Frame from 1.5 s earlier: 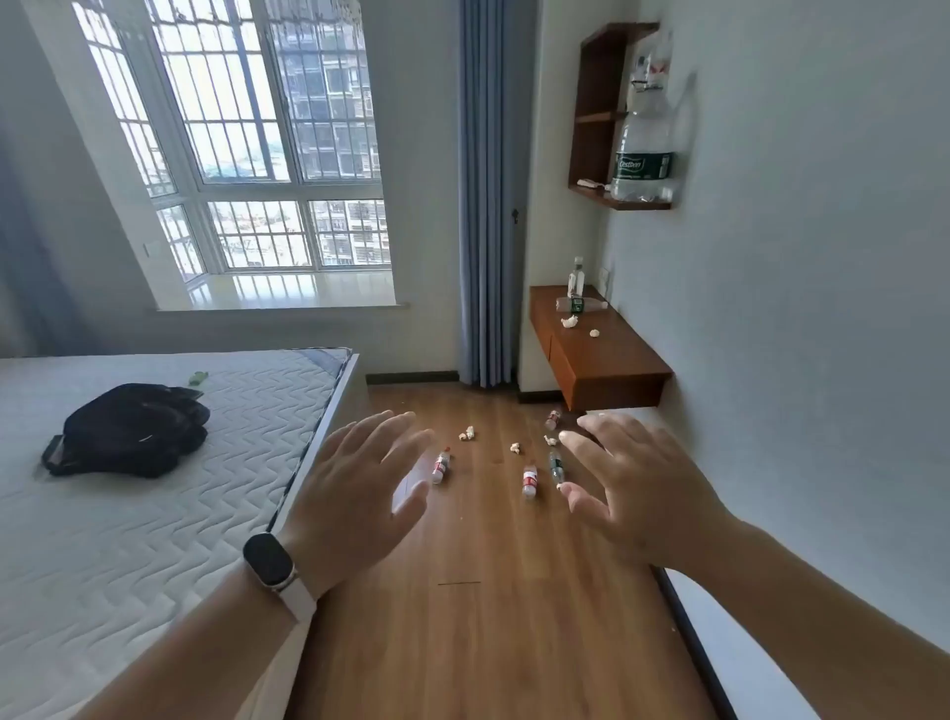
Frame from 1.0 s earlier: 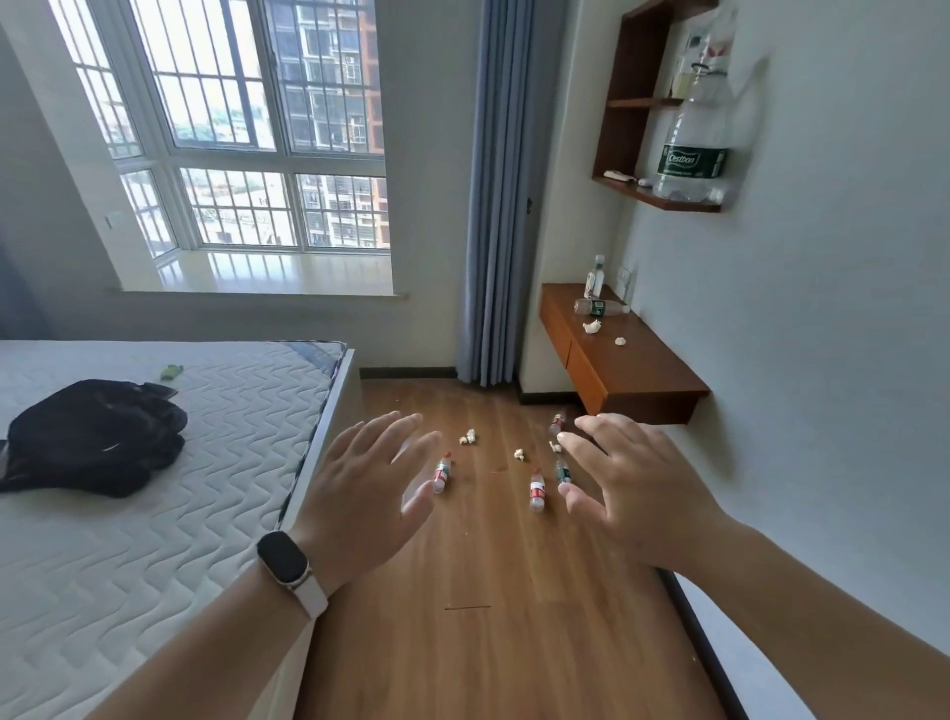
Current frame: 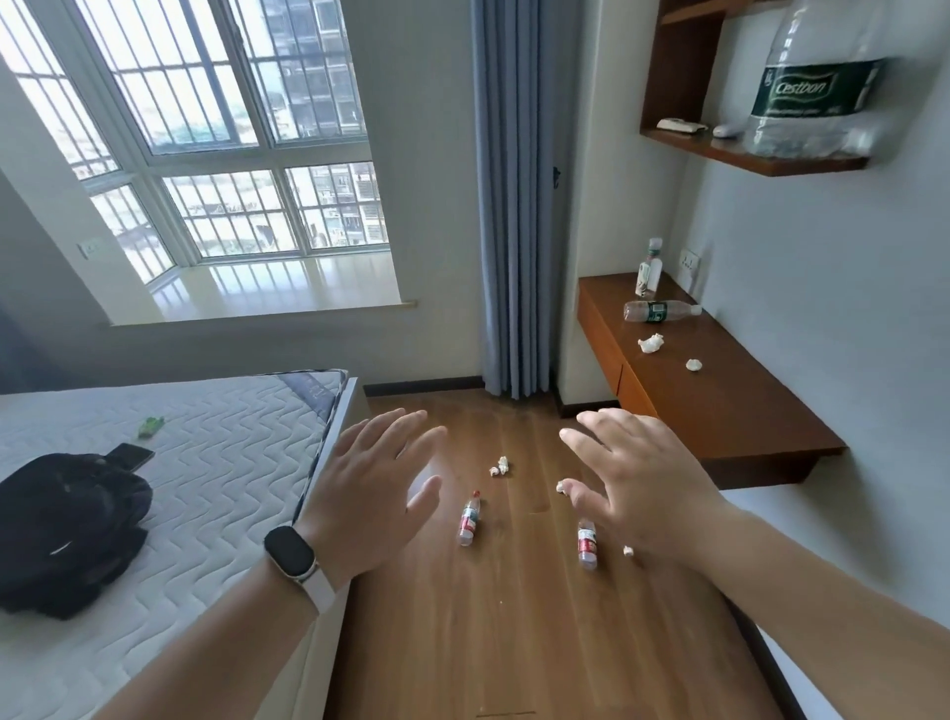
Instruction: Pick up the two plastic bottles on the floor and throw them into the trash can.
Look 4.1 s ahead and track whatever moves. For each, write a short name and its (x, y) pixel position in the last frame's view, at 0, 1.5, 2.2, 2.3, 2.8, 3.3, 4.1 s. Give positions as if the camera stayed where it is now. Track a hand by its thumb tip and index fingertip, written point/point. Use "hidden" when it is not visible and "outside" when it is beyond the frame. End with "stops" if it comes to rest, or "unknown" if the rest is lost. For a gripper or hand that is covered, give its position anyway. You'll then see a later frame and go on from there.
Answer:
clear plastic bottle with red cap and red label: (469, 520) (469, 520) (469, 520) (469, 520) (469, 520) (471, 519) (479, 455)
clear plastic bottle with red cap and red label: (586, 543) (586, 543) (586, 543) (586, 543) (586, 543) (588, 545) (561, 470)
left hand: (431, 481)/(433, 444) (472, 353)/(480, 338) (503, 416)/(507, 406) (502, 433)/(506, 424) (481, 504)/(480, 496) (482, 515)/(472, 497) (487, 452)/(477, 438)
right hand: (570, 482)/(574, 440) (527, 360)/(539, 357) (556, 422)/(563, 419) (554, 438)/(561, 433) (561, 509)/(569, 503) (572, 530)/(588, 520) (546, 455)/(560, 444)

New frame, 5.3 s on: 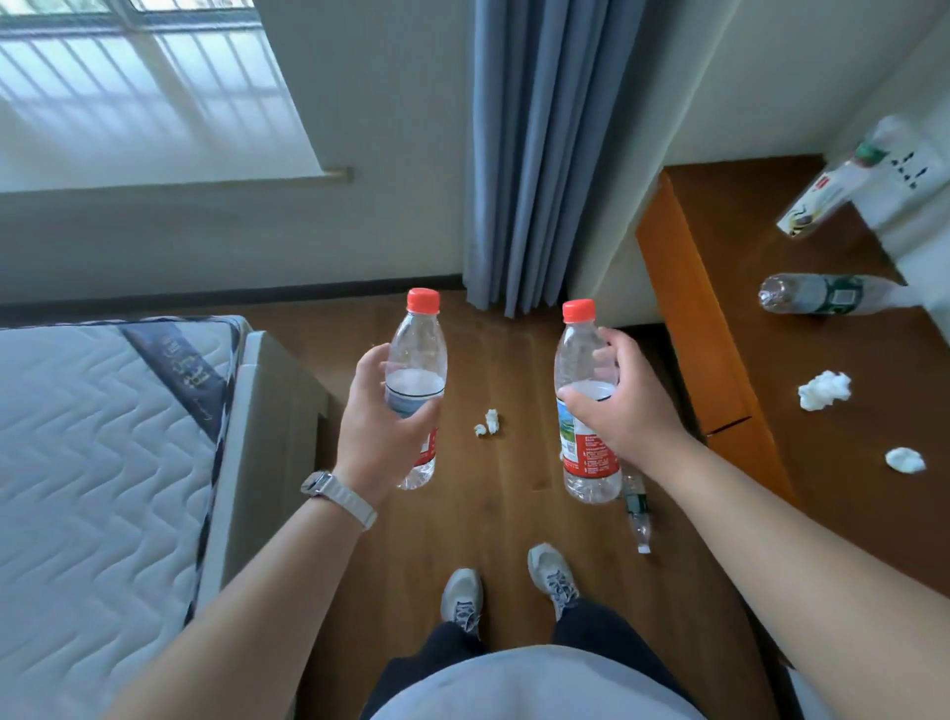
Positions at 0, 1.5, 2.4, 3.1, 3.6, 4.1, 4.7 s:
clear plastic bottle with red cap and red label: (586, 402) outside hidden hidden hidden hidden hidden
right hand: (561, 389)/(590, 333) outside unknown

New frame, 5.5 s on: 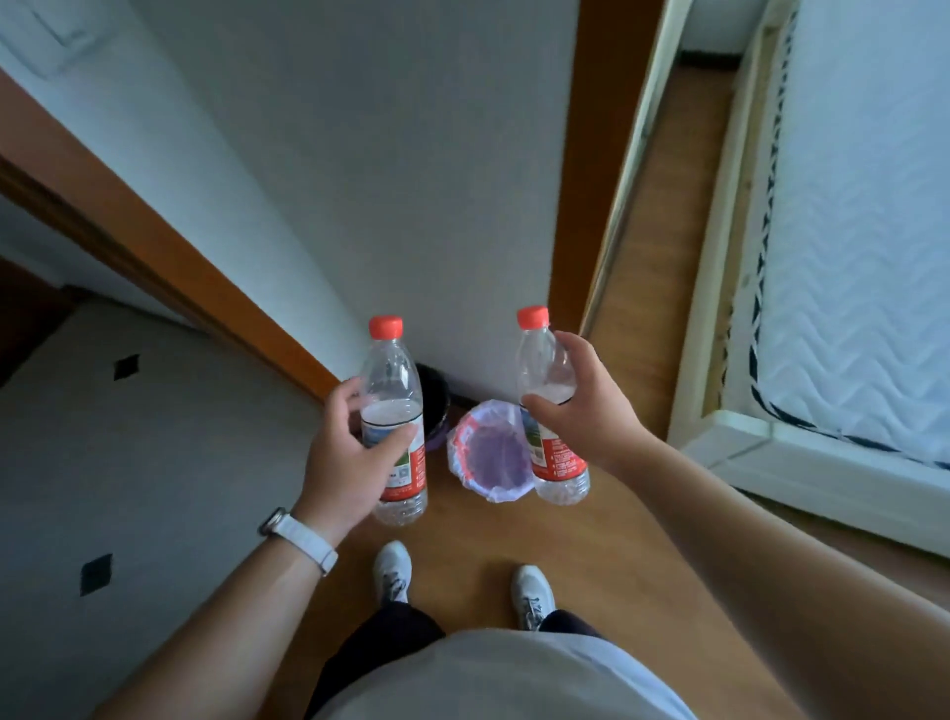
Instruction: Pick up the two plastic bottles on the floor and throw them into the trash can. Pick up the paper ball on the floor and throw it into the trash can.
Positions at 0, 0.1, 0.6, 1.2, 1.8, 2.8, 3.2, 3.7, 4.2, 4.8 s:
clear plastic bottle with red cap and red label: (392, 422) (409, 409) (412, 392) (463, 417) (492, 439) (497, 451) (497, 451) (497, 451) (497, 451) hidden
clear plastic bottle with red cap and red label: (551, 408) (565, 410) (541, 451) (532, 454) (536, 450) (517, 460) (517, 460) (517, 460) (517, 460) hidden
left hand: (412, 426)/(371, 379) (430, 418)/(395, 367) (412, 394)/(396, 357) (467, 419)/(452, 395) (494, 449)/(487, 421) (478, 407)/(488, 393) (479, 370)/(495, 351) (607, 408)/(638, 387) outside outside
right hand: (523, 397)/(552, 334) (540, 395)/(575, 337) (501, 427)/(548, 389) (509, 434)/(542, 416) (514, 448)/(540, 436) (521, 431)/(537, 421) (527, 410)/(554, 400) (671, 474)/(717, 460) outside outside

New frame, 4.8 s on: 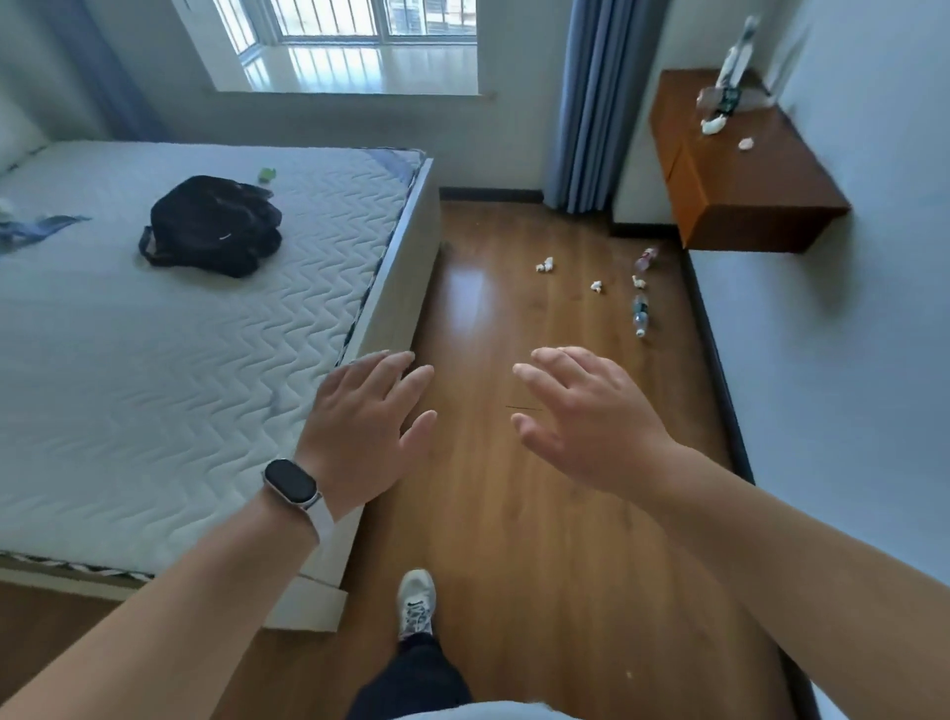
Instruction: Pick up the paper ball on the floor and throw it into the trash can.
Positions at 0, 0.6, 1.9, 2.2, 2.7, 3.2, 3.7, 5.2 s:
left hand: (426, 416)/(419, 374) (397, 251)/(408, 227) (516, 128)/(522, 113) (522, 107)/(526, 98) (528, 67)/(534, 58) (544, 71)/(547, 67) (569, 88)/(572, 82) (546, 262)/(544, 260)
right hand: (521, 417)/(528, 374) (465, 264)/(490, 246) (566, 132)/(577, 136) (566, 109)/(578, 113) (563, 65)/(576, 67) (572, 75)/(580, 78) (593, 86)/(597, 94) (554, 263)/(552, 259)

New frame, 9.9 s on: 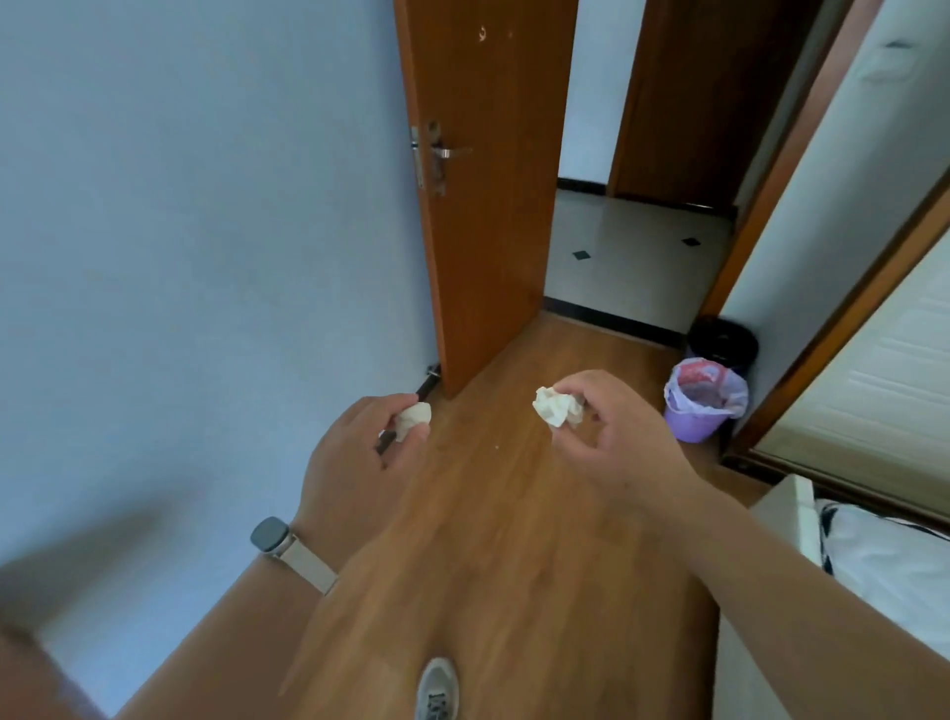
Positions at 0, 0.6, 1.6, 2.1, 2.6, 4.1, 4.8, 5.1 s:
small white paper ball: (413, 419) (401, 282) (547, 190) (575, 161) (617, 133) (755, 199) (716, 312) (708, 332)
larger crumpled white paper ball: (558, 407) (497, 285) (604, 200) (624, 179) (641, 148) (773, 221) (723, 327) (711, 342)
left hand: (419, 428)/(418, 405) (405, 286)/(407, 272) (552, 193)/(554, 186) (577, 163)/(582, 159) (616, 134)/(622, 131) (754, 199)/(761, 199) (715, 312)/(720, 313) (706, 331)/(712, 332)
right hand: (552, 428)/(547, 401) (488, 299)/(494, 280) (600, 208)/(604, 194) (619, 186)/(623, 173) (638, 154)/(644, 143) (768, 221)/(778, 220) (719, 326)/(728, 328) (708, 343)/(717, 346)

